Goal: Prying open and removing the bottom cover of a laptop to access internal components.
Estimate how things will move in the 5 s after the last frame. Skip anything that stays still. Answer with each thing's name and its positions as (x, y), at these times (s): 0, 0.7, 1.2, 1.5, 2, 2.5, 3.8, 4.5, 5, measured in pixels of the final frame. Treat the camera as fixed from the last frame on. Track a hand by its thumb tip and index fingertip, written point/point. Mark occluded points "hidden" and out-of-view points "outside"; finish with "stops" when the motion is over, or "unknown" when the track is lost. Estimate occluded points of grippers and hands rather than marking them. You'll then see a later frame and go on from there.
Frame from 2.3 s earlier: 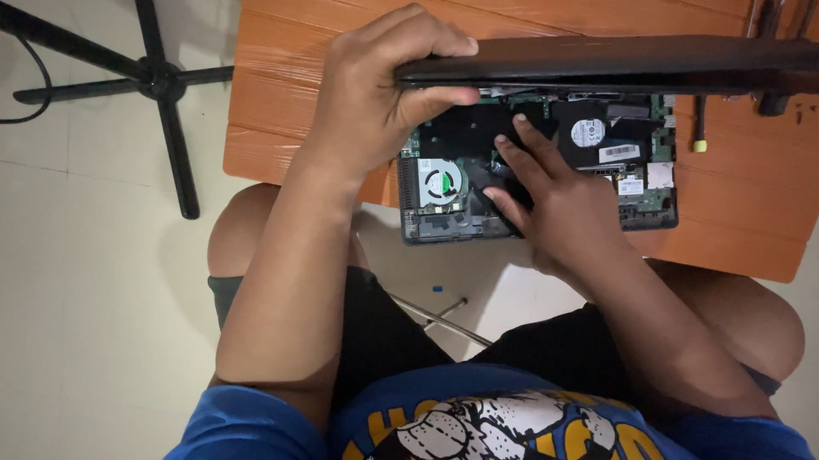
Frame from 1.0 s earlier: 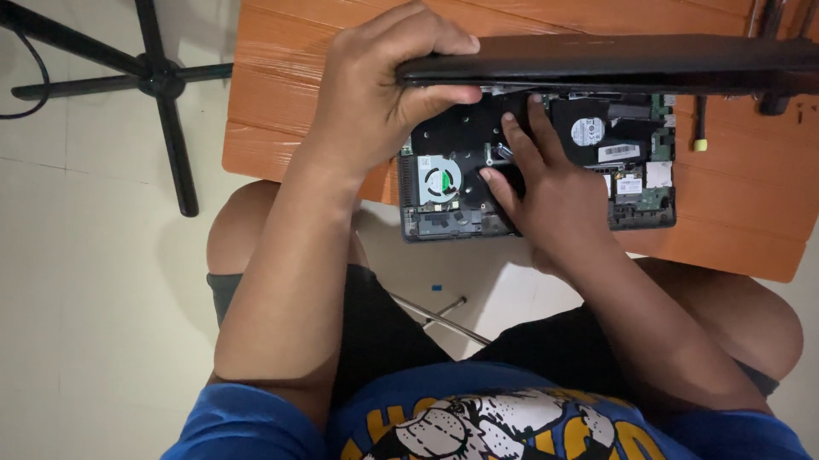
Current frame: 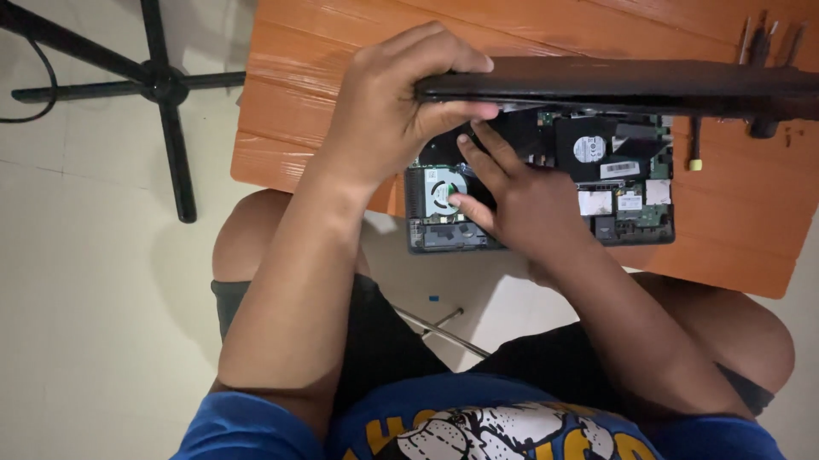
small screwdriver with clear purple handle: hidden hidden (501, 190) (506, 188) (516, 182) (483, 185) hidden (486, 183) (509, 167)
black motherboard insulating sheet: (505, 134) (509, 136) (492, 144) (490, 143) (490, 141) (477, 140) (477, 137) (482, 138) (487, 131)
right hand: (448, 198)/(465, 140) (458, 193)/(469, 141) (489, 202)/(496, 159) (485, 210)/(500, 159) (499, 185)/(514, 155) (470, 193)/(482, 161) (454, 213)/(477, 157) (475, 204)/(482, 157) (489, 179)/(513, 139)

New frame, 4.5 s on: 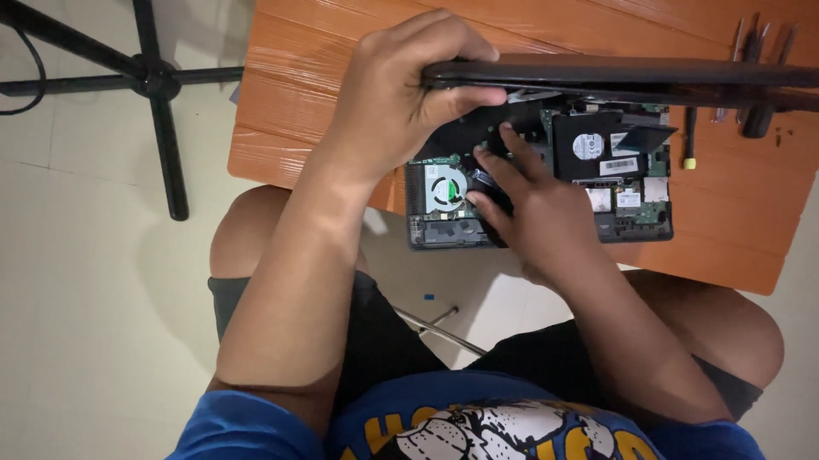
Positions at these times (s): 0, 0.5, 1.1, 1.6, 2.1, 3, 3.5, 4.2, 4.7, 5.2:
small screwdriver with clear purple handle: (484, 178) (507, 161) (489, 173) (502, 174) (499, 174) (495, 172) (491, 180) (494, 178) (495, 176) hidden
black motherboard insulating sheet: (480, 132) (485, 124) (483, 132) (484, 135) (484, 134) (482, 135) (481, 136) (481, 136) (483, 137) (499, 131)
right hand: (473, 199)/(480, 151) (488, 173)/(512, 132) (474, 193)/(487, 149) (499, 214)/(500, 149) (497, 209)/(500, 150) (473, 206)/(500, 143) (473, 215)/(493, 156) (465, 215)/(491, 158) (477, 196)/(502, 150) (447, 194)/(469, 133)

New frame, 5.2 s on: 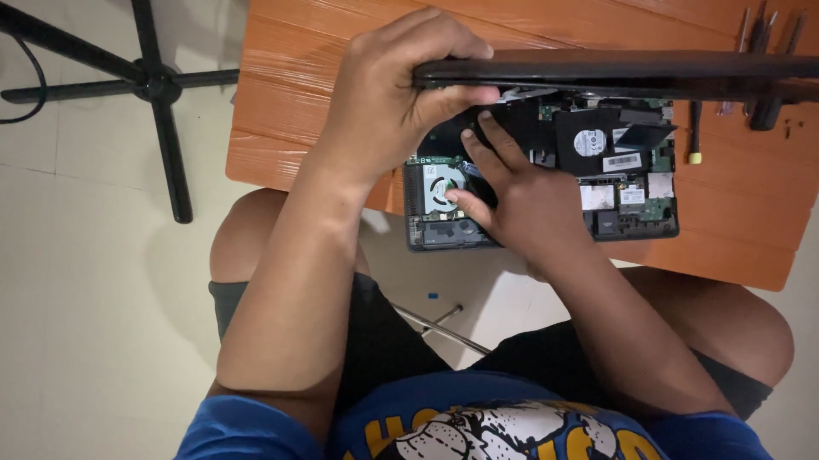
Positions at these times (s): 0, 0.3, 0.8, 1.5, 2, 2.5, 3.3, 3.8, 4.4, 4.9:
black laptop lid and keyboard assembly: (619, 73) (617, 73) (618, 73) (641, 66) (635, 69) (625, 71) (623, 71) (622, 71) (619, 71) (627, 69)
small screwdriver with clear purple handle: hidden hidden hidden hidden hidden (463, 161) (466, 170) (473, 175) (474, 178) (492, 202)
black motherboard insulating sheet: (499, 130) (501, 130) (502, 131) (508, 130) (506, 129) (503, 127) (502, 127) (498, 128) (496, 129) (493, 149)
left hand: (496, 102)/(485, 65) (495, 102)/(488, 62) (496, 104)/(485, 63) (492, 96)/(483, 57) (494, 101)/(484, 63) (499, 94)/(484, 63) (496, 91)/(482, 62) stops
right hand: (447, 195)/(468, 133) (441, 200)/(466, 134) (440, 205)/(466, 138) (446, 205)/(472, 144) (455, 200)/(471, 141) (439, 207)/(469, 130) (442, 209)/(471, 131) (450, 212)/(476, 143) (453, 212)/(478, 147) (510, 209)/(490, 172)

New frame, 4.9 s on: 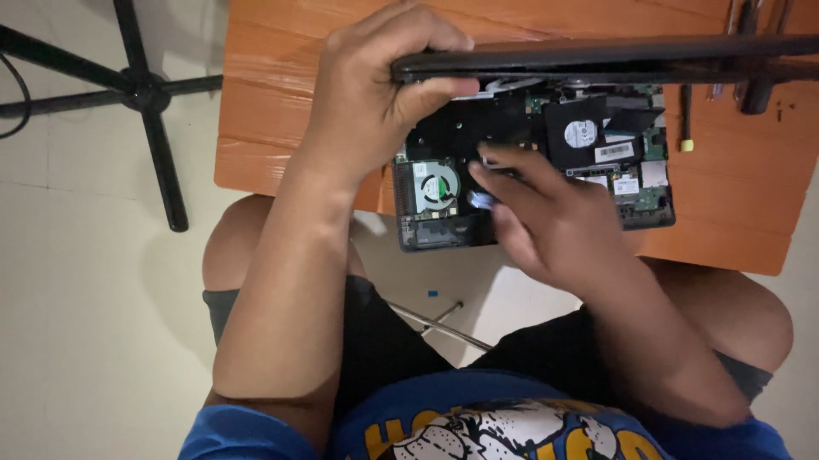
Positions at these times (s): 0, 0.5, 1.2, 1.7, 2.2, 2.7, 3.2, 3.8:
black laptop lid and keyboard assembly: (608, 60) (666, 54) (659, 49) (656, 50) (661, 52) (660, 51) (655, 52) (664, 49)
small screwdriver with clear purple handle: (481, 201) (735, 135) outside hidden hidden hidden (714, 116) hidden
left hand: (476, 82)/(461, 60) (477, 87)/(473, 49) (466, 94)/(460, 53) (463, 95)/(458, 54) (465, 95)/(463, 55) (464, 97)/(463, 55) (464, 97)/(461, 57) (466, 92)/(462, 49)
right hand: (499, 207)/(478, 170) (756, 155)/(739, 155) outside (766, 108)/(785, 111) (739, 113)/(754, 115) (731, 112)/(731, 122) (710, 128)/(720, 135) (721, 121)/(718, 120)

